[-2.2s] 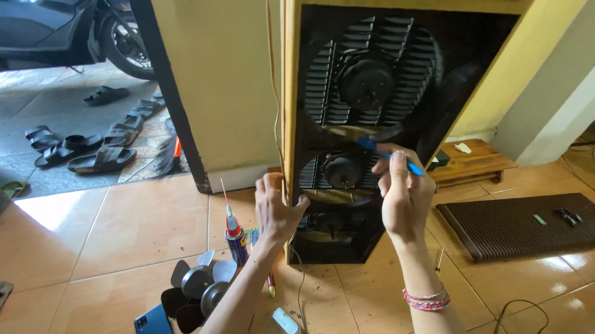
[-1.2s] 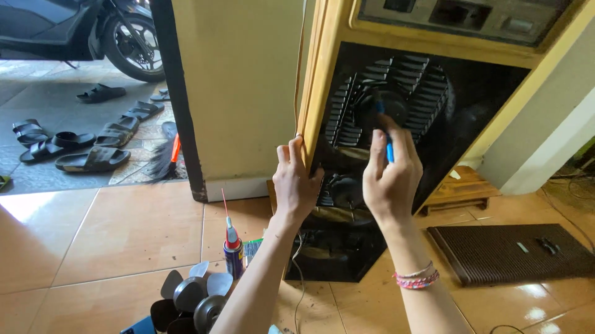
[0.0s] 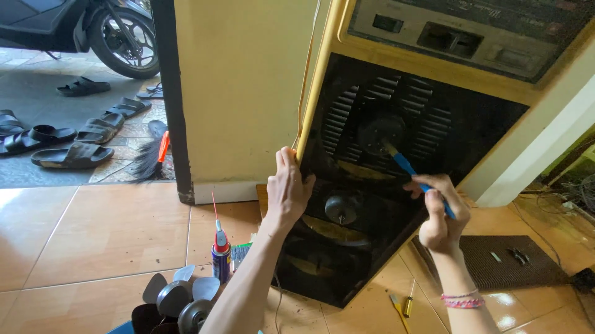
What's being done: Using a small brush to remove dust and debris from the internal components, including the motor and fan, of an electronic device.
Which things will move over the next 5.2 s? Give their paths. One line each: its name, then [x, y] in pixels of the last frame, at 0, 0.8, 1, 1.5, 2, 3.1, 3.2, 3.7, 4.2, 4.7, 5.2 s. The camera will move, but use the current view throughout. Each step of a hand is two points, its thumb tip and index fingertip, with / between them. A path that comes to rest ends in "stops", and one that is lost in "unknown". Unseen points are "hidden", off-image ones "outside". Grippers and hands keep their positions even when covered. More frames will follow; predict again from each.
small blue-handled brush: [415, 174] [421, 144] [434, 147] [436, 170] [437, 198] [405, 195] [405, 192] [428, 174] [381, 142] [405, 143] [403, 127]
tall wood-framed triple fan unit: [377, 158] [368, 151] [368, 149] [369, 153] [368, 159] [345, 157] [339, 155] [320, 149] [357, 146] [360, 150] [361, 149]
left hand: [310, 177]/[294, 159] [315, 186]/[294, 169] [316, 184]/[296, 167] [319, 186]/[298, 167] [318, 190]/[294, 167] [299, 194]/[274, 178] [295, 194]/[271, 181] [276, 193]/[251, 183] [308, 196]/[289, 187] [312, 204]/[292, 192] [312, 204]/[293, 191]
right hand: [431, 188]/[410, 177] [449, 144]/[425, 143] [460, 151]/[438, 146] [455, 175]/[438, 170] [457, 199]/[437, 195] [428, 191]/[409, 195] [427, 189]/[406, 191] [441, 172]/[421, 171] [379, 144]/[381, 145] [416, 145]/[404, 146] [406, 130]/[397, 126]

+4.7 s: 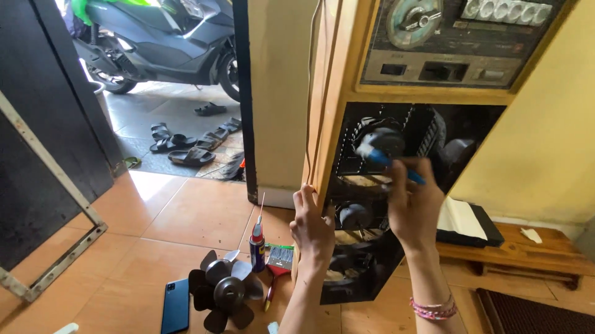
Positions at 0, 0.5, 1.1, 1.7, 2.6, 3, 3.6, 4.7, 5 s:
small blue-handled brush: [389, 162] [386, 148] [383, 128] [390, 126] [441, 126] [433, 133] [436, 146] [420, 184] [409, 186]
right hand: [397, 165]/[390, 165] [388, 152]/[381, 148] [387, 126]/[388, 129] [390, 128]/[391, 129] [443, 127]/[438, 121] [435, 135]/[425, 132] [441, 146]/[430, 144] [434, 180]/[412, 188] [423, 182]/[402, 184]

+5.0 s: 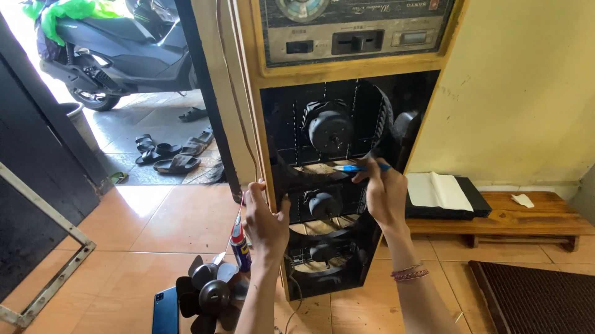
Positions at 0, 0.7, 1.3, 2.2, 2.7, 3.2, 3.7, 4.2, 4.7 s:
small blue-handled brush: [358, 168] [361, 164] [351, 160] [373, 154] [364, 156] [361, 167] [318, 171] [310, 174] [310, 174]
right hand: [371, 161]/[352, 166] [373, 158]/[356, 161] [363, 158]/[341, 161] [386, 158]/[368, 151] [373, 160]/[361, 153] [366, 163]/[349, 158] [331, 176]/[317, 167] [310, 180]/[306, 174] [307, 179]/[306, 178]

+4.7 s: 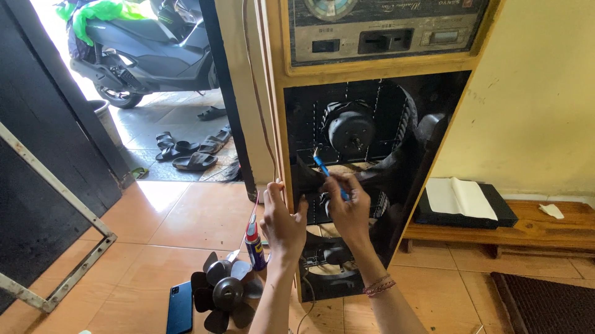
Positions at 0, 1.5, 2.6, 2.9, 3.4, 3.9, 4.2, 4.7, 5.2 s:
small blue-handled brush: [329, 174] [353, 166] [345, 176] [350, 178] [342, 181] [374, 178] [351, 179] [365, 175] [380, 170]
right hand: [326, 179]/[325, 178] [379, 166]/[357, 166] [355, 189]/[341, 188] [355, 190]/[346, 190] [362, 178]/[341, 185] [402, 180]/[385, 177] [376, 174]/[356, 175] [383, 175]/[364, 168] [399, 177]/[384, 163]

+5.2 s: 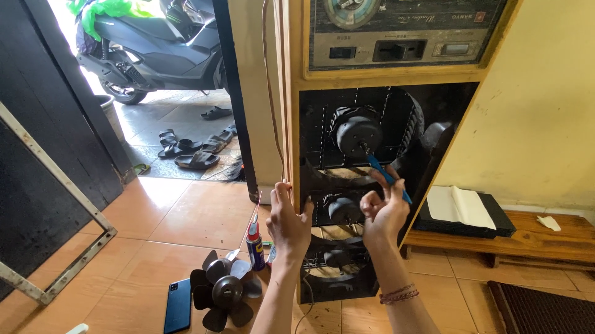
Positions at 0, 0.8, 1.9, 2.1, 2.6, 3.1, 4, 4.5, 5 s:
small blue-handled brush: [386, 174] [389, 177] [354, 172] [342, 172] [362, 175] [382, 175] [386, 176] [373, 189] [370, 171]
right hand: [404, 181]/[389, 168] [406, 181]/[392, 169] [358, 173]/[340, 177] [356, 173]/[341, 167] [382, 173]/[365, 170] [400, 167]/[379, 173] [418, 173]/[387, 175] [395, 172]/[371, 186] [384, 165]/[363, 166]

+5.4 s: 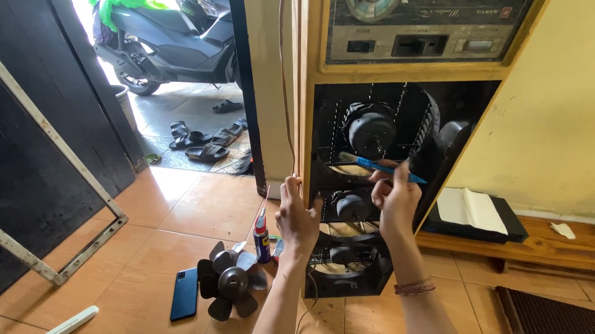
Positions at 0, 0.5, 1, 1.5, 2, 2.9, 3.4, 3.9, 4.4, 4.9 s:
small blue-handled brush: [381, 169] [357, 172] [344, 163] [345, 167] [342, 155] [354, 162] [372, 162] [380, 168] [405, 170] [396, 163]
right hand: [407, 162]/[381, 161] [367, 166]/[351, 169] [355, 160]/[349, 161] [350, 169]/[347, 165] [357, 154]/[344, 148] [352, 153]/[347, 176] [377, 158]/[365, 180] [383, 164]/[373, 179] [423, 156]/[397, 168] [406, 156]/[388, 166]

